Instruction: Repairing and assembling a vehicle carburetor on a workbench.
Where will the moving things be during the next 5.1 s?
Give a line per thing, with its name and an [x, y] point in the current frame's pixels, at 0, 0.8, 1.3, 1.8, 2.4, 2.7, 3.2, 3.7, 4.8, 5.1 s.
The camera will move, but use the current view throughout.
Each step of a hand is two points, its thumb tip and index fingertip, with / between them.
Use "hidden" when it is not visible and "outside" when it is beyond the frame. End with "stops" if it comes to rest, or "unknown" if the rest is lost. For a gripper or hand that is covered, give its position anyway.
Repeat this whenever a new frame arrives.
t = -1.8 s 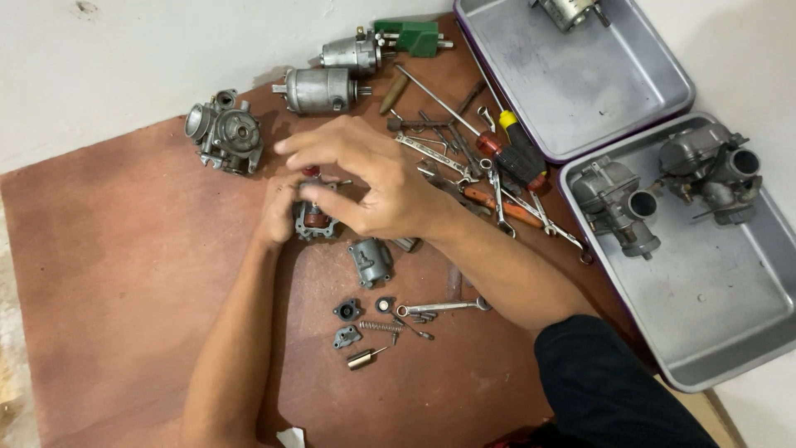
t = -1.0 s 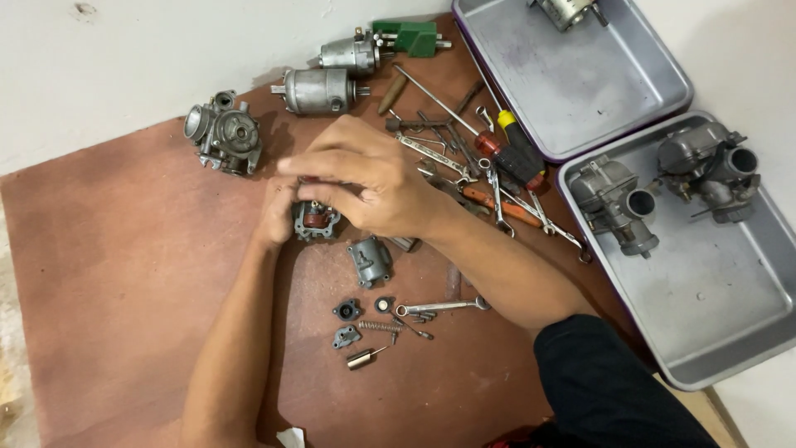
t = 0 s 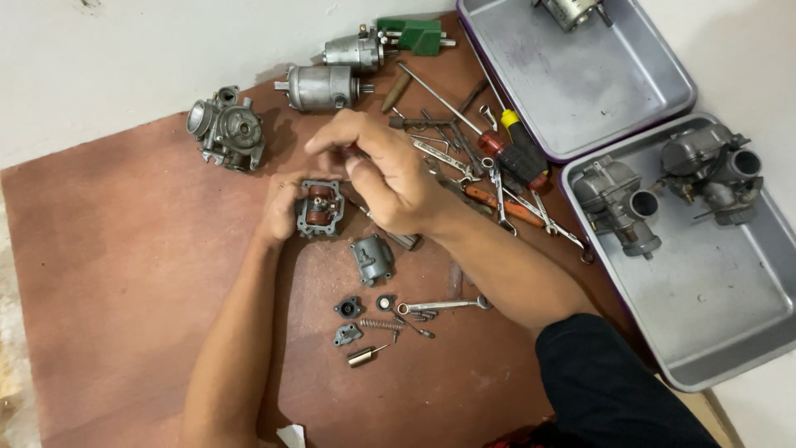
open gray carburetor body: [320, 209] [315, 213] [309, 203] [324, 209] [318, 203] [321, 204] [322, 209] [321, 211] [311, 194] [308, 193]
small screwdriver with red shaft and clear handle: [346, 156] [336, 193] [346, 205] [436, 242] [457, 217] [368, 159] [345, 143] [398, 192] [338, 172] [340, 168]
brown carburetor float: [320, 207] [318, 213] [311, 202] [323, 205] [318, 199] [320, 201] [321, 205] [321, 207] [312, 191] [311, 190]
small brass jet: [318, 202] hidden hidden [321, 200] [316, 194] [318, 195] [321, 199] [322, 201] [311, 184] [310, 184]
left hand: [315, 195]/[341, 178] [311, 197]/[334, 182] [311, 188]/[333, 172] [306, 194]/[341, 175] [301, 187]/[337, 168] [302, 187]/[336, 172] [304, 178]/[338, 179] [300, 176]/[335, 164] [269, 176]/[323, 151] [274, 178]/[325, 159]
right hand: [345, 157]/[310, 147] [327, 206]/[336, 196] [334, 233]/[335, 228] [399, 318]/[404, 316] [404, 280]/[417, 287] [360, 169]/[333, 157] [336, 150]/[321, 131] [395, 200]/[386, 189] [331, 216]/[317, 167] [330, 213]/[321, 164]

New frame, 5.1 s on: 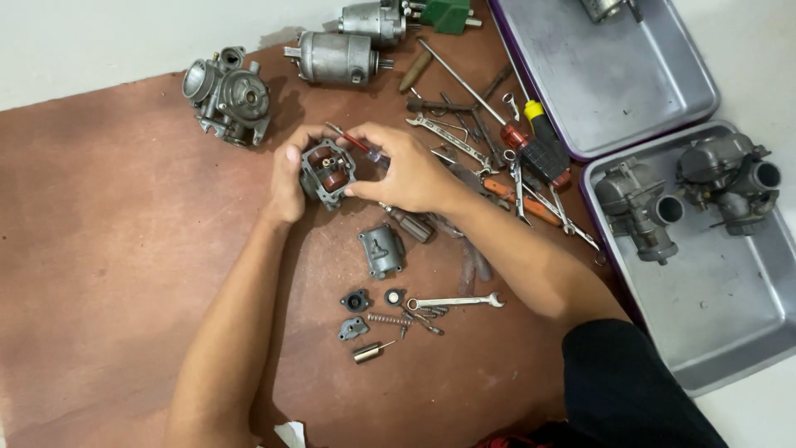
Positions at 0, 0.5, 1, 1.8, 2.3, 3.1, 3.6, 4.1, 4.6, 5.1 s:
open gray carburetor body: [327, 172] [333, 175] [332, 174] [336, 178] [336, 177] [333, 187] [337, 195] stops
small screwdriver with red shaft and clear handle: [364, 148] [374, 177] [365, 183] [357, 177] [356, 171] [354, 150] [343, 162] stops
brown carburetor float: [328, 168] [332, 171] [331, 172] [337, 179] [337, 179] [335, 187] stops
left hand: [294, 153]/[341, 135] [304, 149]/[338, 143] [304, 147]/[338, 142] [337, 162]/[337, 143] [334, 160]/[335, 145] [314, 151]/[340, 147] [315, 150]/[342, 151] stops
right hand: [350, 195]/[345, 142] [371, 187]/[361, 177] [370, 193]/[358, 189] [368, 189]/[365, 192] [372, 181]/[363, 178] [334, 174]/[345, 158] [336, 180]/[337, 174] [341, 176]/[340, 175] stops

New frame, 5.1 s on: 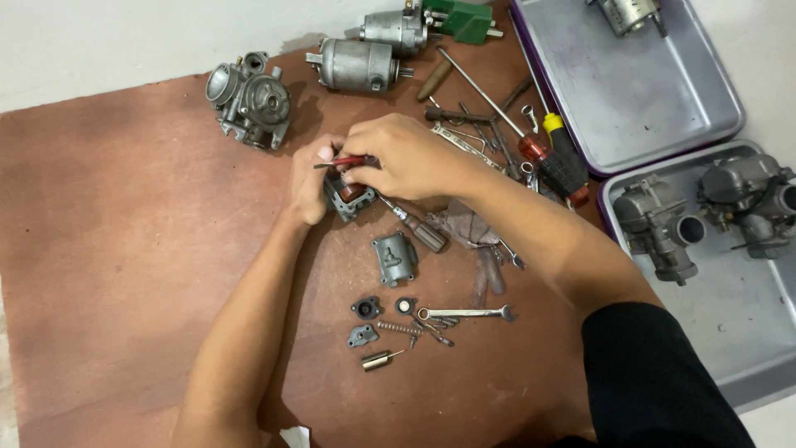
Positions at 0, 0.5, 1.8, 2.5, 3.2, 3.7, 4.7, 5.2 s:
open gray carburetor body: [348, 195] [347, 194] [345, 184] stops
small screwdriver with red shaft and clear handle: [354, 162] [351, 163] [372, 299] [375, 330] [425, 229] [425, 244] [447, 225] [447, 225]
brown carburetor float: [351, 190] [349, 190] [345, 180] stops
small brass jet: hidden [344, 171] hidden hidden [397, 333] stops
right hand: [354, 177]/[353, 174] [353, 179]/[350, 172] [401, 297]/[385, 292] [415, 328]/[406, 335] [444, 247]/[446, 236] [445, 265]/[446, 248] [421, 292]/[424, 288] [438, 326]/[440, 313]

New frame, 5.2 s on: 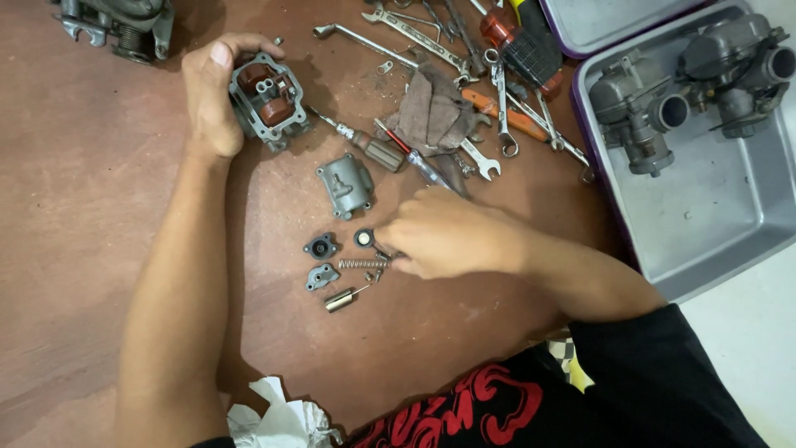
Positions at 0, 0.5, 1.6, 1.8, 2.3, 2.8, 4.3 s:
thin metal needle: [383, 253] [377, 254] [379, 247] [358, 188] outside [269, 13] [258, 43]
left hand: [223, 59]/[279, 53] [224, 58]/[277, 52] [218, 59]/[273, 50] [218, 59]/[271, 53] [246, 76]/[270, 51] [240, 68]/[270, 50] [239, 77]/[232, 22]
right hand: [405, 258]/[406, 245] [403, 254]/[406, 245] [385, 246]/[383, 242] [362, 159]/[348, 160] outside [271, 26]/[258, 3] [258, 33]/outside

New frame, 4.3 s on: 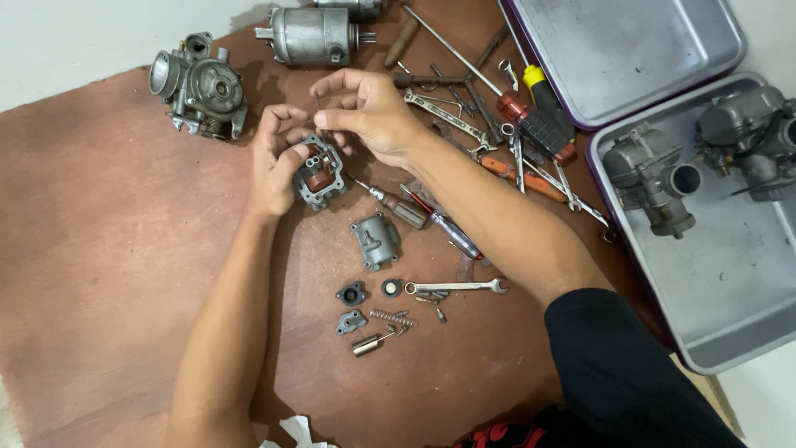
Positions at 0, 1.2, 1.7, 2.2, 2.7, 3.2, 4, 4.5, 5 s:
thin metal needle: [320, 128] [316, 132] [311, 123] [303, 126] [303, 125] [287, 123] [289, 125] stops
left hand: [303, 153]/[302, 115] [296, 146]/[302, 118] [299, 145]/[303, 119] [293, 139]/[296, 125] [307, 147]/[304, 132] [302, 147]/[299, 135] [305, 143]/[304, 132] [312, 147]/[307, 135] [315, 151]/[310, 139]
right hand: [318, 122]/[312, 93] [316, 127]/[310, 108] [309, 115]/[307, 113] [305, 115]/[303, 108] [308, 107]/[312, 109] [345, 82]/[331, 81] [338, 174]/[346, 182] [341, 176]/[352, 180] [342, 185]/[359, 190]

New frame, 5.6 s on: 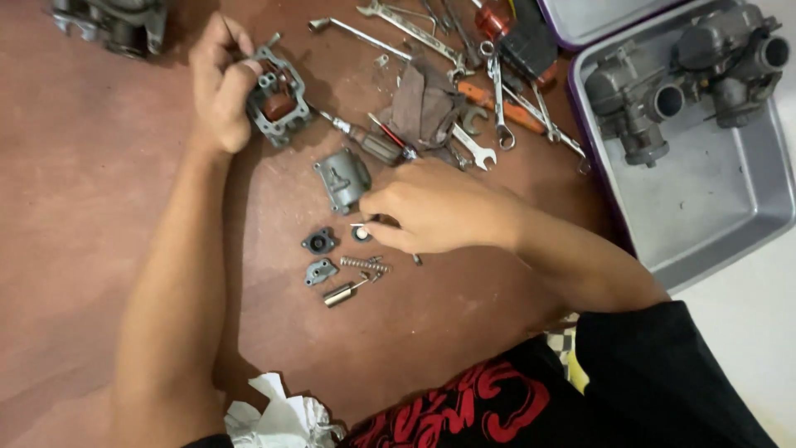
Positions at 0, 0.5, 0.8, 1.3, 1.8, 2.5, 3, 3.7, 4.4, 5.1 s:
open gray carburetor body: [275, 97] [276, 98] [275, 95] [265, 93] [260, 98] [255, 103] [261, 99] [263, 97] [257, 101] [257, 99]
brown carburetor float: [276, 98] [276, 98] [275, 95] [266, 93] [260, 90] [260, 82] [353, 158] [391, 208] stops
thin metal needle: [230, 31] [233, 36] [231, 34] [221, 33] [213, 27] [207, 22] [214, 29] hidden hidden hidden
small metal float hinge pin: [359, 224] [395, 259] stops
left hand: [252, 71]/[248, 56] [251, 69]/[251, 57] [247, 67]/[247, 52] [214, 46]/[238, 52] [212, 47]/[238, 47] [208, 46]/[243, 25] [211, 56]/[243, 31] [209, 47]/[242, 23] stops
right hand: [374, 227]/[391, 224] [417, 244]/[417, 242] [437, 247]/[408, 234] [334, 145]/[307, 81] [285, 115]/[238, 44] [284, 112]/[245, 49] [347, 185]/[306, 149] [403, 219]/[367, 202] [324, 94]/[301, 74] [283, 75]/[280, 82]

